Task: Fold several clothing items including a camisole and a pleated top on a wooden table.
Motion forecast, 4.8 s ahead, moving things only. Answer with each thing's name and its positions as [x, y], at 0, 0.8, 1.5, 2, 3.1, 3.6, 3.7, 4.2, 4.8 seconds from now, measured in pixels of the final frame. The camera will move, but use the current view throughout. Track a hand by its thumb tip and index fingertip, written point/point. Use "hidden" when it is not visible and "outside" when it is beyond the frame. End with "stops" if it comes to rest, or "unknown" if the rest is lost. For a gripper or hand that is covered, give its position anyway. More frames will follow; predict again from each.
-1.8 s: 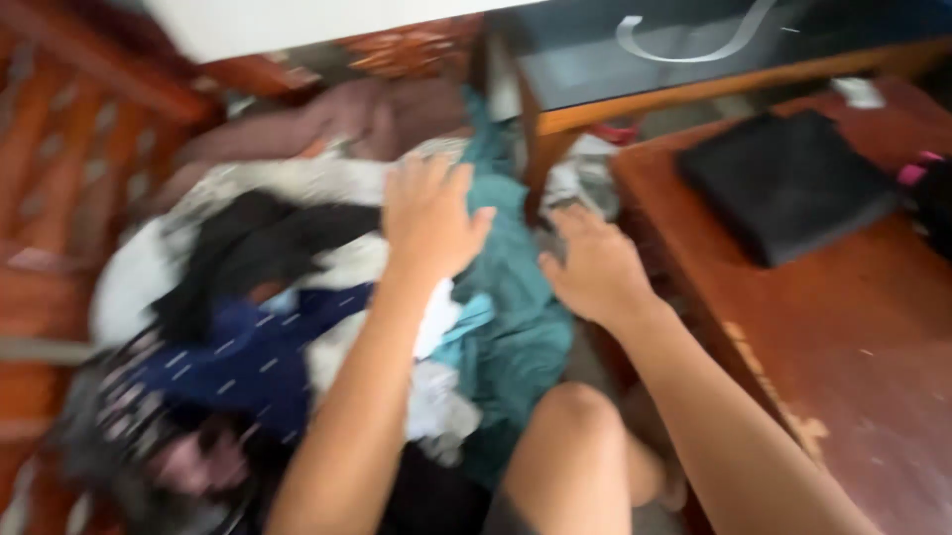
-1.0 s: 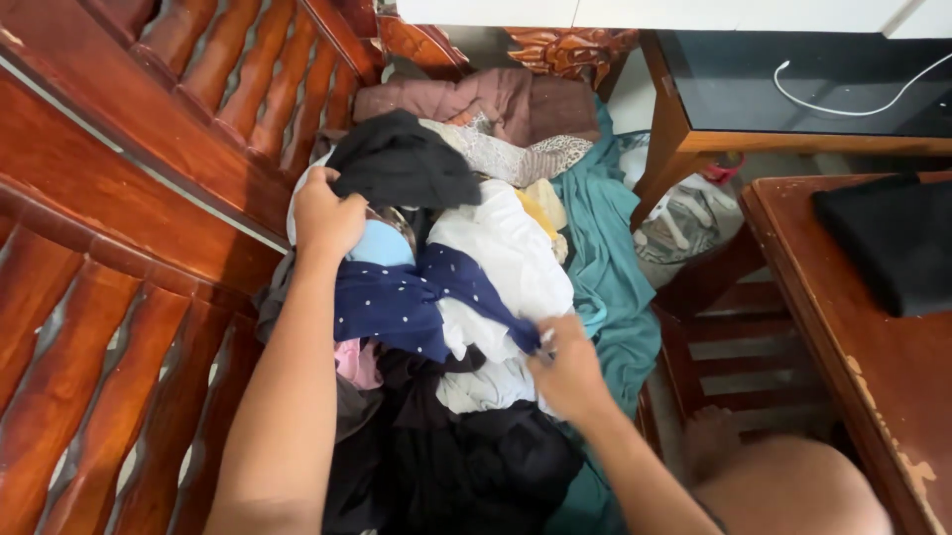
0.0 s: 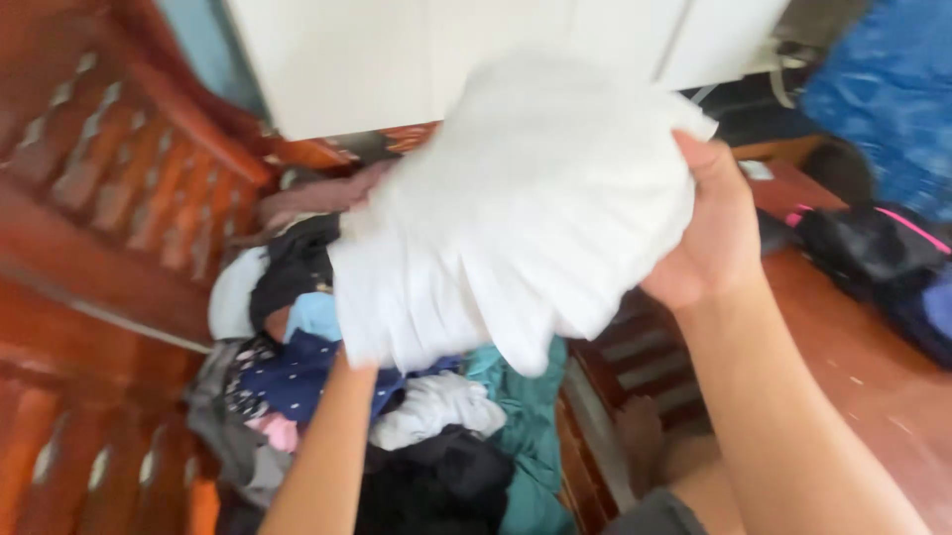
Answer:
white pleated camisole top: [521, 215] outside outside outside outside outside outside outside outside
left hand: [388, 261]/[403, 240] outside outside outside outside outside outside outside [849, 429]/[854, 428]
right hand: [682, 135]/[612, 110] outside outside outside outside outside outside outside outside

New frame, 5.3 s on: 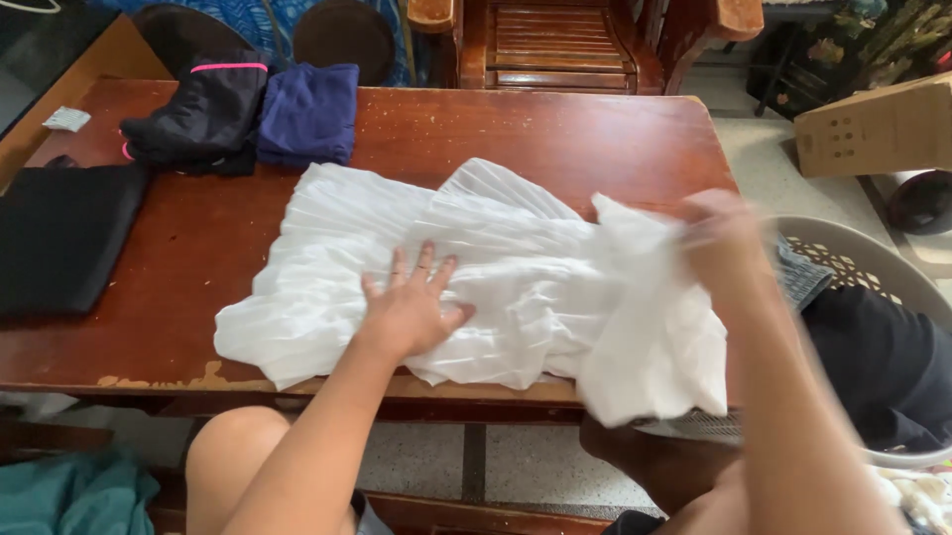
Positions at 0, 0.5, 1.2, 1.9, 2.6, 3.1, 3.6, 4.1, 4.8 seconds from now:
white pleated camisole top: [483, 282] [441, 286] [482, 296] [533, 250] [527, 199] [492, 231] [511, 221] [524, 283] [501, 287]
left hand: [473, 313]/[452, 256] [444, 292]/[426, 262] [535, 199]/[542, 215] [380, 103]/[420, 120] [335, 20]/[380, 44] [423, 287]/[410, 246] [348, 108]/[376, 115] [415, 215]/[399, 207] [441, 234]/[451, 231]
right hand: [700, 247]/[696, 240] [661, 285]/[656, 260] [700, 240]/[713, 202] [841, 220]/[833, 194] [793, 111]/[807, 78] [550, 232]/[559, 223] [773, 46]/[705, 112] [760, 78]/[766, 79] [660, 261]/[659, 237]

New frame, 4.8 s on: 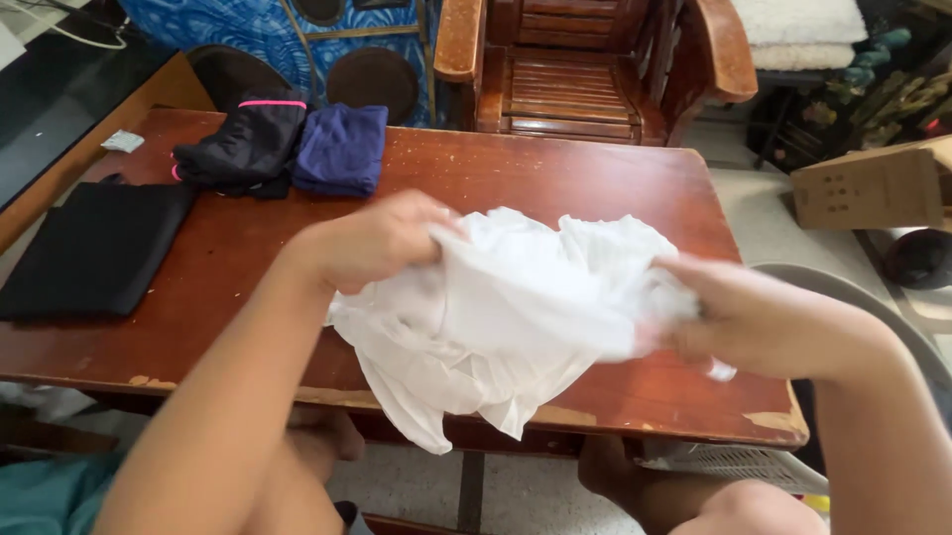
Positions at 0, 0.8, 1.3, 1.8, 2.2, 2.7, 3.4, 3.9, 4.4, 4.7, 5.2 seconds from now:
white pleated camisole top: [506, 312] [565, 163] [552, 287] [549, 286] [503, 286] [501, 291] [510, 297] [514, 289] [513, 295] [515, 299] [503, 287]
left hand: [455, 260]/[463, 259] [430, 263]/[452, 251] [589, 438]/[592, 441] [475, 260]/[470, 224] [458, 307]/[409, 276] [488, 267]/[464, 228] [491, 276]/[463, 239] [488, 268]/[467, 237] [526, 224]/[523, 195] [522, 241]/[538, 241] [566, 297]/[562, 254]
right hand: [651, 295]/[651, 274] [712, 255]/[715, 216] [701, 326]/[694, 303] [612, 317]/[659, 293] [591, 262]/[603, 229] [616, 261]/[627, 239] [580, 205]/[608, 196] [485, 183]/[475, 167] [575, 220]/[581, 196] [575, 220]/[578, 198] [625, 242]/[632, 219]

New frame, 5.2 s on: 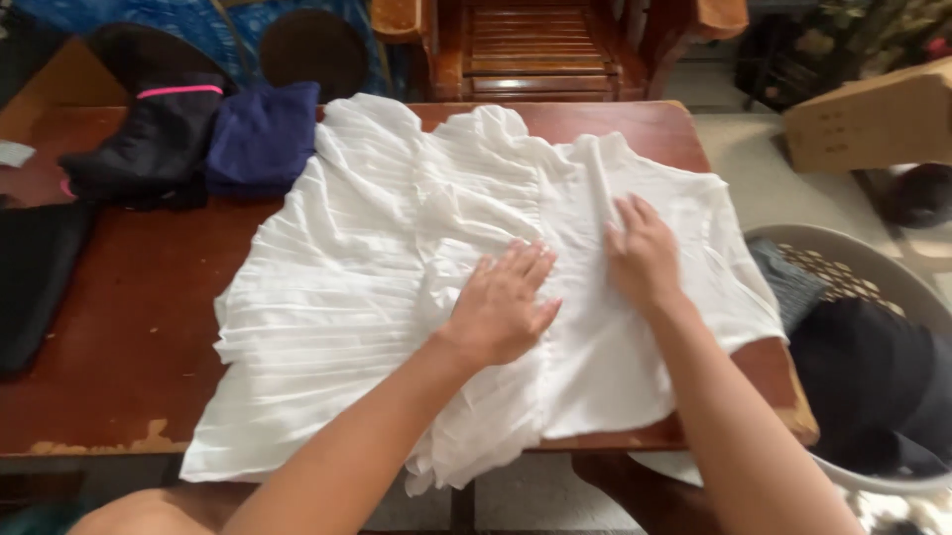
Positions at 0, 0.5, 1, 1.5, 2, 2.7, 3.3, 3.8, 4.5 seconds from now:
white pleated camisole top: [476, 290] [482, 293] [487, 292] [491, 277] [491, 282] [498, 288] [483, 313] [510, 261] [531, 146]
left hand: [546, 300]/[539, 249] [428, 316]/[411, 271] [512, 208]/[491, 175] [448, 150]/[429, 123] [507, 135]/[504, 112] [463, 161]/[444, 158] [412, 289]/[393, 299] [327, 87]/[342, 102] [312, 139]/[308, 149]
right hand: [610, 227]/[617, 199] [688, 271]/[703, 237] [553, 214]/[560, 176] [572, 174]/[588, 145] [573, 241]/[588, 239] [627, 322]/[638, 337] [618, 252]/[623, 240] [688, 151]/[688, 160] [747, 150]/[774, 144]

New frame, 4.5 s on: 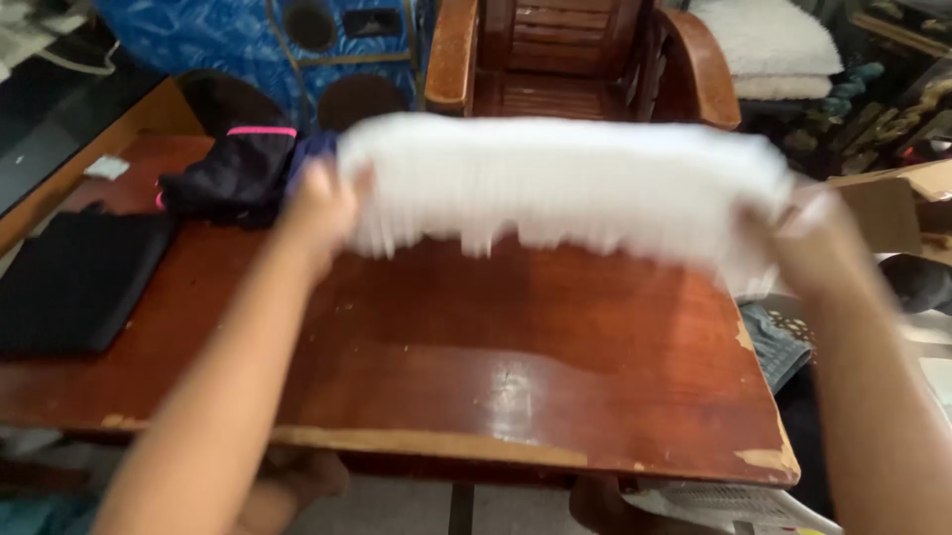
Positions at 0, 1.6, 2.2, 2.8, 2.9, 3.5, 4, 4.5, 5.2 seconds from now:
white pleated camisole top: [558, 186] [584, 109] [521, 276] [527, 307] [526, 306] [525, 265] [509, 268] [528, 280] [519, 277]
right hand: [739, 205]/[762, 202] [855, 15]/[840, 0] [639, 360]/[653, 353] [568, 247]/[589, 244] [569, 253]/[589, 250] [592, 149]/[616, 142] [565, 284]/[576, 250] [641, 312]/[661, 289] [647, 349]/[679, 364]

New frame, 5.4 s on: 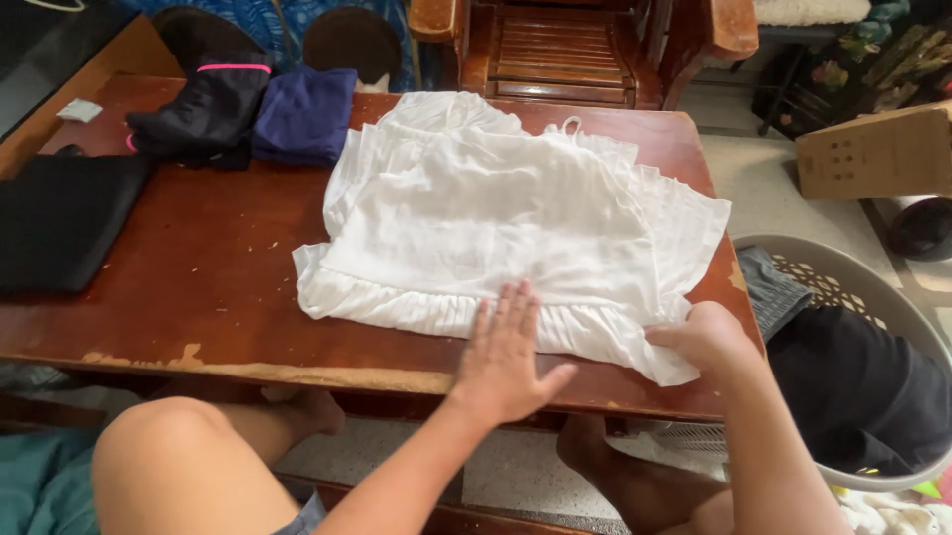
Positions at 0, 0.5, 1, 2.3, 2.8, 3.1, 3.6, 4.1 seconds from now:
white pleated camisole top: [506, 238] [513, 254] [547, 332] [524, 251] [516, 244] [527, 253] [562, 236] [497, 219]
left hand: [575, 365]/[535, 285] [365, 318]/[358, 277] [339, 410]/[358, 402] [439, 185]/[441, 166] [562, 270]/[528, 225] [570, 284]/[528, 237] [555, 263]/[538, 221] [559, 304]/[546, 269]
right hand: [647, 339]/[676, 340] [661, 345]/[678, 356] [734, 443]/[743, 426] [625, 258]/[645, 245] [624, 263]/[629, 264] [648, 263]/[648, 246] [682, 237]/[719, 234] [559, 279]/[552, 243]

